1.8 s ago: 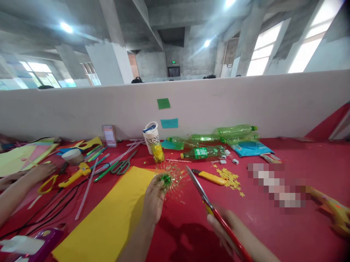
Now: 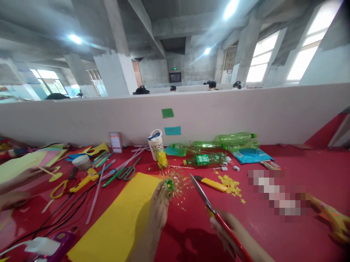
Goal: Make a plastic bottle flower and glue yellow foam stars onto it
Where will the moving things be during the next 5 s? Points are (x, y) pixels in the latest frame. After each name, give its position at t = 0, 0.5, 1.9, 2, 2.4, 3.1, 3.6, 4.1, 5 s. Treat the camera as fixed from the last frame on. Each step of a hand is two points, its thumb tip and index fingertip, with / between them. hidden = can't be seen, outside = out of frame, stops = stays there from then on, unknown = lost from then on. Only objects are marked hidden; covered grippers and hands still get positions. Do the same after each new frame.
red and yellow handled scissors: (213, 211) (210, 215) (210, 218) (210, 218) (210, 217) (210, 218) (211, 216) (214, 213) (210, 217)
right hand: (208, 216)/(215, 227) (207, 220)/(218, 233) (205, 223)/(218, 237) (205, 221)/(218, 236) (205, 224)/(216, 236) (206, 223)/(219, 234) (206, 221)/(218, 234) (206, 217)/(218, 229) (207, 220)/(213, 236)

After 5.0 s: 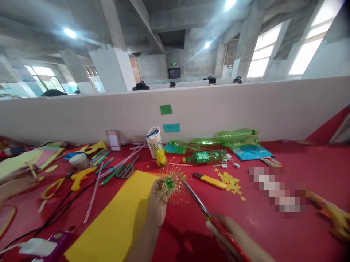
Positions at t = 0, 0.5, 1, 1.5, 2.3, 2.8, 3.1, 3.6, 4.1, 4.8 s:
green plastic bottle flower: (170, 183) (170, 185) (172, 183) (177, 186) (171, 185) stops
red and yellow handled scissors: (209, 216) (210, 215) (212, 211) (223, 197) (215, 214) (211, 218) (212, 218) (212, 218) (212, 217) (210, 221)
left hand: (167, 186)/(164, 182) (167, 186)/(163, 181) (169, 188)/(165, 183) (176, 192)/(172, 185) (168, 190)/(164, 182) (165, 189)/(161, 180) (167, 188)/(163, 179) (168, 189)/(165, 181) stops
right hand: (206, 220)/(213, 235) (206, 218)/(217, 233) (205, 216)/(217, 228) (213, 209)/(214, 210) (212, 223)/(218, 229) (207, 220)/(215, 237) (207, 220)/(214, 237) (206, 223)/(218, 238) (205, 225)/(220, 235) (205, 226)/(216, 240)

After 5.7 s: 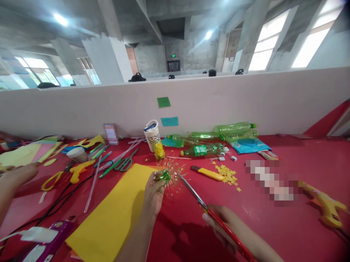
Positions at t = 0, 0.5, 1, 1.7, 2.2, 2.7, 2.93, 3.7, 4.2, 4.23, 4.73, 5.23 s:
right hand: (202, 213)/(213, 228) (202, 209)/(209, 224) (200, 209)/(209, 222) (204, 210)/(213, 222) (206, 205)/(209, 221) (202, 211)/(213, 225) (202, 211)/(212, 227) (202, 209)/(212, 224) (202, 209)/(212, 223) (202, 209)/(212, 223) (200, 212)/(210, 224) (205, 209)/(213, 225)

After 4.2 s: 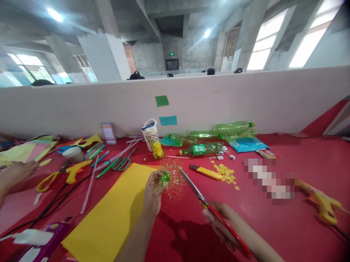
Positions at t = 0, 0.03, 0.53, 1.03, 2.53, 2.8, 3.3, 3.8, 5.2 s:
left hand: (168, 183)/(162, 177) (168, 183)/(162, 177) (168, 183)/(162, 176) (166, 182)/(160, 174) (162, 178)/(161, 170) (162, 180)/(161, 171) (164, 181)/(160, 169) (165, 178)/(163, 170) (161, 179)/(160, 171)
right hand: (201, 209)/(211, 223) (200, 209)/(211, 223) (199, 211)/(209, 224) (204, 209)/(211, 225) (206, 212)/(215, 213) (205, 211)/(214, 213) (206, 210)/(214, 213) (205, 210)/(215, 214) (203, 215)/(214, 219)

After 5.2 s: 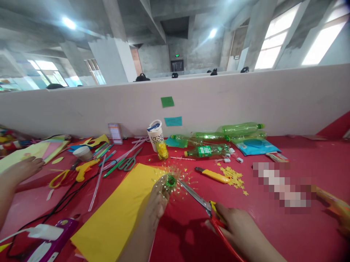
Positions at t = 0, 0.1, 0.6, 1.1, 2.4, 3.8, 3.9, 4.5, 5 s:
left hand: (166, 181)/(165, 172) (165, 180)/(165, 172) (167, 178)/(168, 173) (167, 179)/(168, 176) (166, 182)/(167, 179) (164, 180)/(166, 176) stops

